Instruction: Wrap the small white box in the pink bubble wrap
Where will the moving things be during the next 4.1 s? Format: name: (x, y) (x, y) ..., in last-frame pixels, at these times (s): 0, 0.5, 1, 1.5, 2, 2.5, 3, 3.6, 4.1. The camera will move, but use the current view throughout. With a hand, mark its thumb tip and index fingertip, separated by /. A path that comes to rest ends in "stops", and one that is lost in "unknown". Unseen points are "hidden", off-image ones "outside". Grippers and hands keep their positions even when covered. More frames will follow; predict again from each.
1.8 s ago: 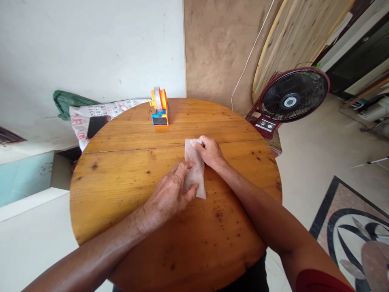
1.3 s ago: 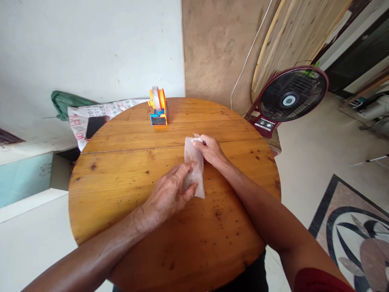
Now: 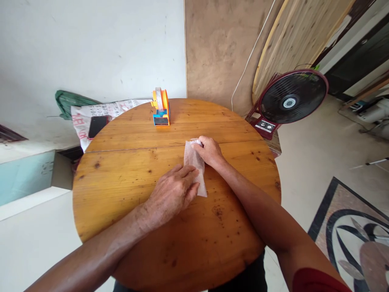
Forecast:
pink bubble wrap with small white box: (195, 167) (194, 166) (195, 173) (194, 186) (195, 195) (194, 198) (193, 194) (195, 193) (198, 174)
left hand: (196, 183)/(199, 177) (195, 183)/(201, 176) (195, 183)/(187, 174) (195, 183)/(189, 166) (191, 188)/(193, 179) (187, 198)/(194, 189) (178, 206)/(191, 189) (195, 198)/(201, 177) (198, 160)/(202, 166)
right hand: (194, 144)/(200, 149) (194, 143)/(199, 147) (195, 155)/(198, 157) (201, 187)/(200, 185) (204, 206)/(197, 204) (205, 208)/(195, 209) (208, 210)/(194, 204) (209, 202)/(196, 191) (202, 175)/(197, 159)

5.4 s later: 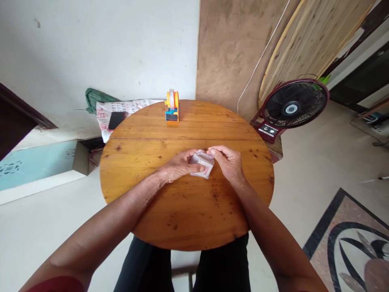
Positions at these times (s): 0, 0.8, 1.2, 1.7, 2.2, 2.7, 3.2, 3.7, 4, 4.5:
pink bubble wrap with small white box: (201, 164) (197, 162) (192, 158) (196, 156) (194, 163) (194, 164) (192, 164) stops
left hand: (207, 169)/(209, 158) (203, 159)/(202, 154) (198, 150)/(200, 151) (199, 150)/(202, 147) (192, 141)/(197, 147) (199, 150)/(196, 150) (200, 156)/(198, 150) (196, 150)/(195, 148) (198, 154)/(196, 150) (196, 155)/(195, 152)
right hand: (213, 150)/(208, 152) (207, 157)/(200, 157) (199, 163)/(197, 151) (200, 166)/(207, 141) (197, 170)/(199, 149) (197, 170)/(198, 150) (194, 170)/(196, 150) stops

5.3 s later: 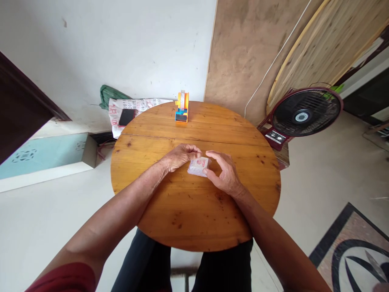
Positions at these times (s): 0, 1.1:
left hand: (204, 156)/(201, 156) (200, 146)/(197, 144)
right hand: (205, 170)/(205, 155) (222, 158)/(217, 152)

